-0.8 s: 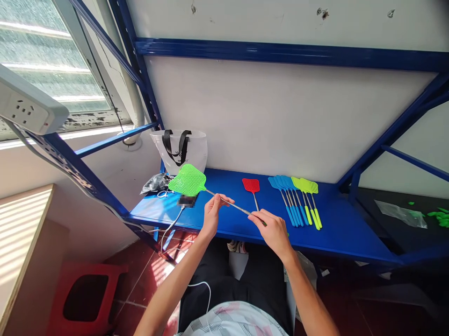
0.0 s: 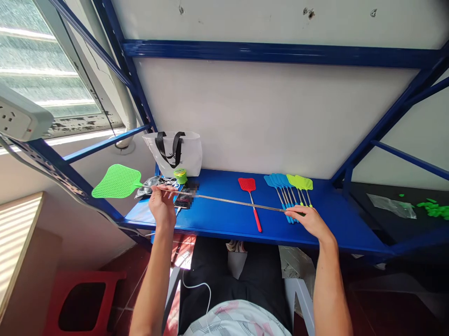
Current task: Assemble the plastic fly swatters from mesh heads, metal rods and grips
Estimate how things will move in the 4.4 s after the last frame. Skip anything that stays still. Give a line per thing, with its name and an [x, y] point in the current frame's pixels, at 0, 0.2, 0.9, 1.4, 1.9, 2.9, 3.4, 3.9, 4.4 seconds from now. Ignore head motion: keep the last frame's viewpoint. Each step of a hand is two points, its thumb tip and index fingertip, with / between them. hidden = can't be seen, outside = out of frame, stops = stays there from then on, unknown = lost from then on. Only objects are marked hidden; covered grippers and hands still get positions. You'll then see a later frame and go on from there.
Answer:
green fly swatter: [196, 196] [202, 194] [205, 197] [206, 196] [207, 195] [218, 199] [229, 211] [227, 195] [224, 199]
left hand: [153, 184]/[165, 189] [158, 182]/[171, 186] [156, 183]/[169, 188] [159, 182]/[173, 188] [169, 184]/[184, 189] [221, 194]/[232, 198] [244, 209]/[254, 211] [232, 200]/[240, 201] [227, 197]/[235, 201]
right hand: [286, 212]/[285, 212] [288, 211]/[287, 211] [293, 212]/[293, 212] [296, 211]/[297, 212] [297, 211]/[299, 211] [266, 210]/[263, 210] [246, 213]/[245, 218] [248, 208]/[247, 213] [245, 211]/[243, 215]

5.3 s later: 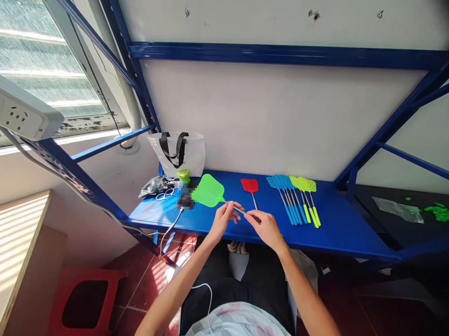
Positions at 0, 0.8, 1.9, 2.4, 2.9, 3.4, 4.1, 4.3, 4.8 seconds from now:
green fly swatter: [226, 202] [214, 198] [218, 197] [218, 198] [218, 198] [218, 199] [233, 211] [235, 211] [236, 202]
left hand: [234, 201]/[241, 208] [215, 192]/[221, 201] [186, 184]/[194, 188] [182, 183]/[193, 186] [180, 183]/[192, 189] [181, 183]/[192, 189] [236, 204]/[248, 210] [245, 209]/[257, 212] [238, 204]/[246, 203]
right hand: [245, 214]/[243, 218] [251, 213]/[250, 220] [278, 212]/[278, 215] [281, 212]/[281, 215] [281, 212]/[281, 215] [281, 215]/[280, 215] [247, 216]/[244, 221] [244, 215]/[239, 218] [246, 214]/[240, 206]

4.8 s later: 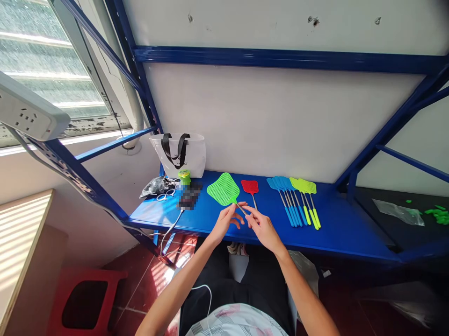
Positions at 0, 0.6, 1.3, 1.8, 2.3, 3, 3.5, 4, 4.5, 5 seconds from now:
green fly swatter: [236, 203] [241, 207] [220, 199] [229, 193] [242, 199] [238, 201] stops
left hand: [238, 205]/[246, 204] [245, 210]/[252, 211] [219, 194]/[224, 196] [236, 204]/[237, 197] [240, 216]/[241, 209] [233, 214]/[238, 207] [232, 212]/[234, 204] stops
right hand: [246, 215]/[240, 207] [243, 215]/[239, 216] [240, 226]/[241, 231] [234, 234]/[244, 244] [235, 229]/[239, 238] [260, 213]/[256, 212] [257, 211]/[252, 208] stops

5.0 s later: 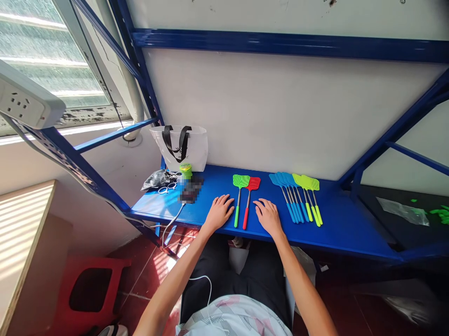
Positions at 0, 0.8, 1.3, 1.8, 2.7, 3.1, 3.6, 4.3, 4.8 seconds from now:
red fly swatter: [249, 198] [249, 198] [249, 198] [249, 198] [249, 198] [249, 197] [244, 199] [239, 196] [244, 199]
left hand: [233, 207]/[234, 199] [233, 207]/[235, 200] [233, 207]/[235, 200] [233, 207]/[235, 200] [248, 219]/[247, 208] [247, 216]/[247, 207] [244, 214]/[245, 204] [239, 207]/[241, 205] [239, 208]/[241, 206]
right hand: [258, 206]/[253, 202] [258, 206]/[253, 202] [258, 206]/[253, 202] [258, 206]/[253, 202] [257, 207]/[252, 202] [251, 210]/[248, 202] [250, 209]/[245, 208] [245, 198]/[246, 197] [248, 199]/[251, 199]

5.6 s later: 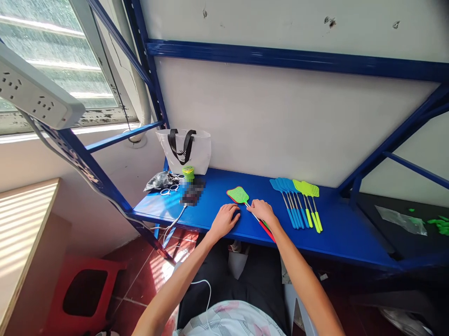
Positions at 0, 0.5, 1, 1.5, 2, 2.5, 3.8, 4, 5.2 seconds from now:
green fly swatter: [248, 205] [298, 190] [319, 196] [324, 200] [323, 200] [323, 204] [323, 204] [324, 203] [303, 200]
red fly swatter: [248, 207] [297, 191] [319, 199] [316, 200] [316, 201] [316, 201] [316, 201] [316, 201] [299, 198]
left hand: [240, 213]/[242, 211] [240, 214]/[242, 211] [240, 214]/[243, 211] [240, 214]/[242, 211] [240, 214]/[242, 211] [229, 207]/[231, 203] stops
right hand: [249, 207]/[252, 209] [288, 191]/[287, 193] [317, 194]/[320, 196] [319, 197]/[321, 199] [312, 194]/[318, 193] [256, 216]/[253, 209] [295, 211]/[294, 206] [323, 207]/[327, 204] [280, 199]/[296, 194]

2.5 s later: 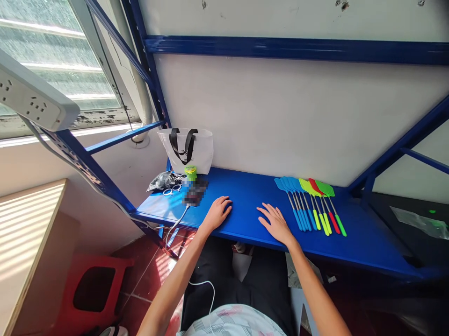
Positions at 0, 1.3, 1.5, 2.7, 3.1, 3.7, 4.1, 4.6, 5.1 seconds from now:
green fly swatter: [332, 204] [332, 204] [332, 204] [310, 201] [312, 199] [324, 200] [329, 203] stops
red fly swatter: [325, 203] [325, 203] [325, 203] [305, 199] [307, 197] [318, 199] [324, 201] stops
pair of blue mesh swatter heads: [281, 184] [281, 184] [281, 184] [281, 183] [285, 182] [293, 183] [293, 182] [288, 186] [246, 190]
pair of metal rods with blue grips: [296, 214] [296, 214] [296, 214] [294, 213] [300, 213] [309, 214] [310, 213] [303, 217] [270, 217]
right hand: [260, 217]/[257, 209] [301, 212]/[300, 207] [331, 208]/[335, 205] [285, 199]/[302, 194] [294, 199]/[304, 195] [303, 198]/[314, 195] [302, 201]/[306, 197] [296, 199]/[300, 200] [261, 205]/[263, 208]

